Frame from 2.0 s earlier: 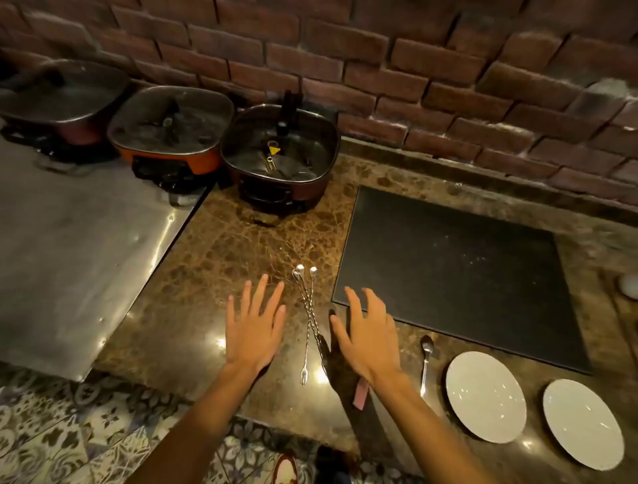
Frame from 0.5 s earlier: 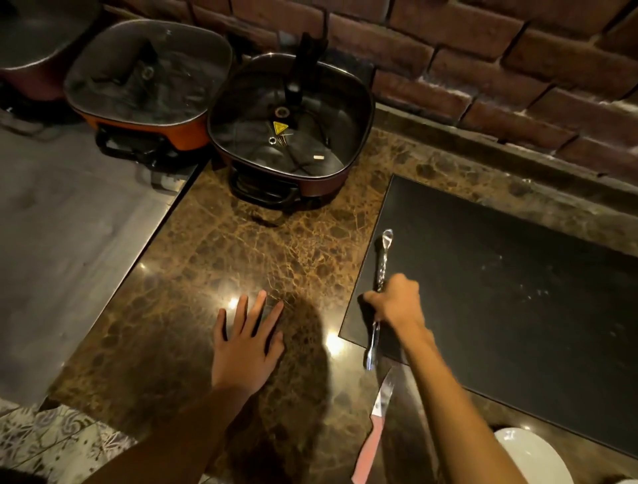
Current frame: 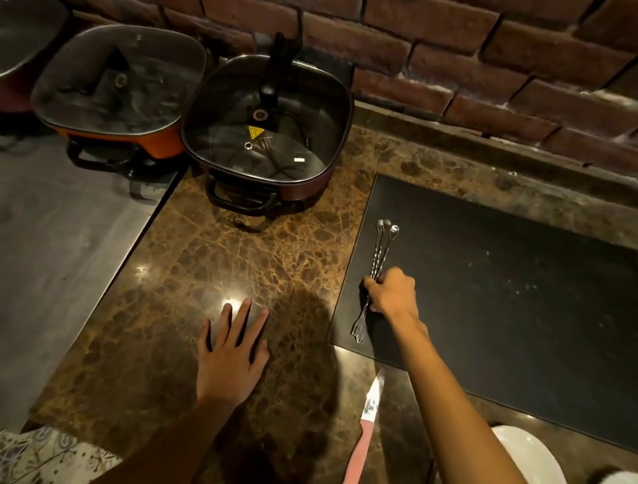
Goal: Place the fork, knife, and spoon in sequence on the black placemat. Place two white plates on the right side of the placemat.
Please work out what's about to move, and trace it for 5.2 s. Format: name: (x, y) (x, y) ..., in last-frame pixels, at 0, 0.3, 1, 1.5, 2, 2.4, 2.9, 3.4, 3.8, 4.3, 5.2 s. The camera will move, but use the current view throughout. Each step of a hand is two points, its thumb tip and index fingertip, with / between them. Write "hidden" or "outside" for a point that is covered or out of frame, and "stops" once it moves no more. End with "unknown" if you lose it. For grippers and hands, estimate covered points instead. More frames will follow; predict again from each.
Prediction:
pink-handled knife: (367, 425) (367, 425) (405, 383) (436, 303) stops
long metal spoon: (445, 466) (445, 466) (445, 466) (445, 466) (445, 466) (440, 452) (486, 370) (502, 323) stops
small white plate: (528, 462) (528, 462) (528, 462) (528, 462) (528, 462) (528, 462) (528, 462) (528, 462) (528, 462) (528, 462) (535, 479)
left hand: (261, 341)/(259, 311) (261, 343)/(260, 312) (304, 333)/(305, 302) (314, 329)/(315, 300) (312, 328)/(313, 299) (312, 329)/(314, 300) (312, 328)/(313, 300) (311, 330)/(312, 301) (314, 331)/(317, 301) (348, 398)/(331, 361) (473, 459)/(453, 417)
right hand: (367, 279)/(378, 289) (363, 379)/(379, 393) (401, 412)/(410, 415) (433, 315)/(444, 317) (443, 429)/(441, 426) (430, 447)/(421, 441) (470, 376)/(479, 385) (496, 321)/(505, 335) (512, 394)/(512, 405) outside outside

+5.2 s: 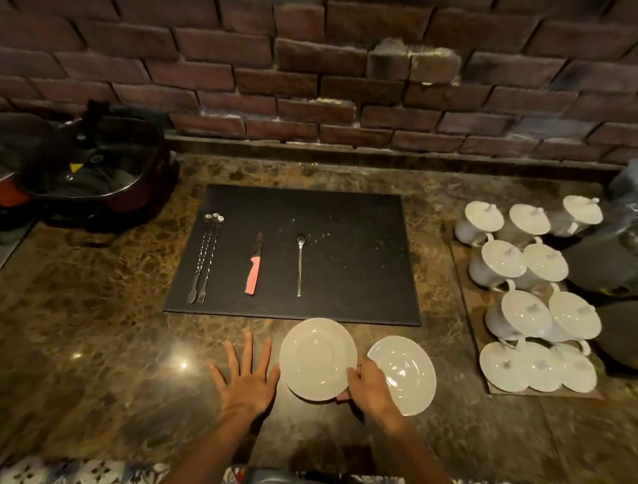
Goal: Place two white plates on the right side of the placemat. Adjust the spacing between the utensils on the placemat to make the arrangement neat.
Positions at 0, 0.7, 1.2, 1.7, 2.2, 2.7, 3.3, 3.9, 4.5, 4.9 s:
twisted metal bar spoon with fork end: (211, 258) (211, 258) (211, 258) (211, 258) (211, 258) (211, 258) (211, 258) (211, 258) (211, 258) (199, 251)
small white plate: (318, 359) (360, 249) (358, 242) stops
small white plate: (404, 374) (404, 374) (404, 374) (399, 379) (363, 319) (358, 301) stops
left hand: (276, 361)/(262, 336) (297, 341)/(286, 324) (298, 345)/(288, 322) (303, 345)/(285, 323) (301, 343)/(284, 322) (300, 343)/(284, 321) (283, 357)/(280, 328) (161, 325)/(173, 305) (149, 276)/(161, 260) (167, 271)/(173, 252)
right hand: (343, 371)/(345, 358) (381, 264)/(382, 263) (379, 264)/(377, 268) (412, 350)/(406, 351) (395, 314)/(391, 322) (386, 296)/(386, 301) (370, 322)/(369, 328) (257, 318)/(256, 323) (207, 276)/(203, 278) (207, 255)/(211, 255)

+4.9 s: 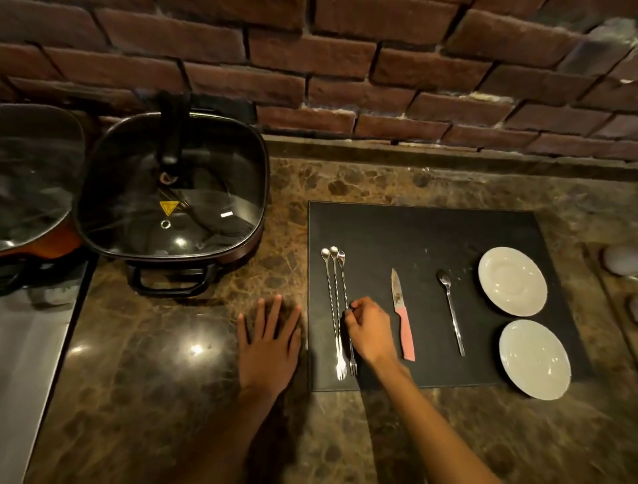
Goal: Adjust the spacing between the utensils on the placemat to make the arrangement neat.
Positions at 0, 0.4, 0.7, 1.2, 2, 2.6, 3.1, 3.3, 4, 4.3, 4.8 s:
twisted metal bar spoon with fork end: (332, 312) (332, 312) (332, 312) (332, 312) (332, 312) (324, 317) stops
twisted metal bar spoon with fork end: (338, 312) (338, 312) (338, 312) (338, 312) (352, 320) (351, 315) (351, 315) (351, 315) (351, 320) stops
twisted metal bar spoon with fork end: (348, 313) (353, 314) (372, 313) stops
right hand: (351, 313)/(351, 311) (354, 316)/(354, 313) (373, 316)/(374, 321) (360, 302)/(362, 306) (351, 312)/(353, 309) (334, 339)/(328, 325) (333, 345)/(324, 327) (326, 325)/(327, 326) (355, 333)/(353, 325) (356, 325)/(357, 322) (404, 327)/(410, 334)

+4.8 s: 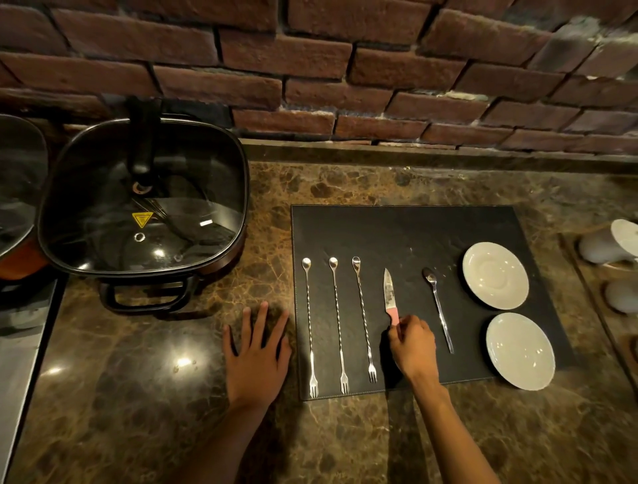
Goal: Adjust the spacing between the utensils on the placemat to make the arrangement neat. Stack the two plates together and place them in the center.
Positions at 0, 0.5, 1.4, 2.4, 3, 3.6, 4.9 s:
long metal spoon: (440, 310) (440, 310) (440, 310) (439, 306) (442, 305) (441, 306) (424, 293)
left hand: (281, 341)/(280, 313) (281, 343)/(280, 313) (281, 342)/(279, 313) (279, 341)/(278, 313) (277, 342)/(278, 311) (280, 341)/(280, 312) (497, 352)/(481, 341)
right hand: (393, 328)/(400, 335) (401, 327)/(411, 331) (396, 327)/(405, 326) (441, 318)/(445, 318) (445, 314)/(449, 315) (442, 315)/(449, 315) (600, 350)/(603, 348)

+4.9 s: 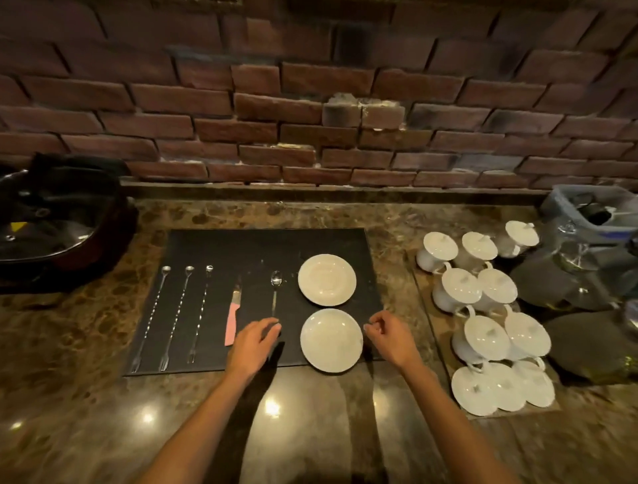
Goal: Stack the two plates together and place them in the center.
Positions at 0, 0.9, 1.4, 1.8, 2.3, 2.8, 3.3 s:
small white plate: (327, 279) (327, 279) (327, 279) (327, 279) (328, 284) (334, 315) (334, 313)
small white plate: (331, 340) (331, 339) (331, 293) (329, 278) (328, 280) (335, 310) (336, 307)
left hand: (278, 328)/(278, 323) (302, 333)/(305, 326) (302, 287)/(307, 281) (304, 273)/(307, 266) (301, 271)/(300, 276) (308, 299)/(307, 303) (305, 299)/(305, 305)
right hand: (367, 326)/(371, 325) (358, 338)/(357, 341) (358, 290)/(354, 293) (354, 279)/(356, 279) (352, 278)/(348, 280) (362, 310)/(357, 310) (364, 305)/(361, 310)

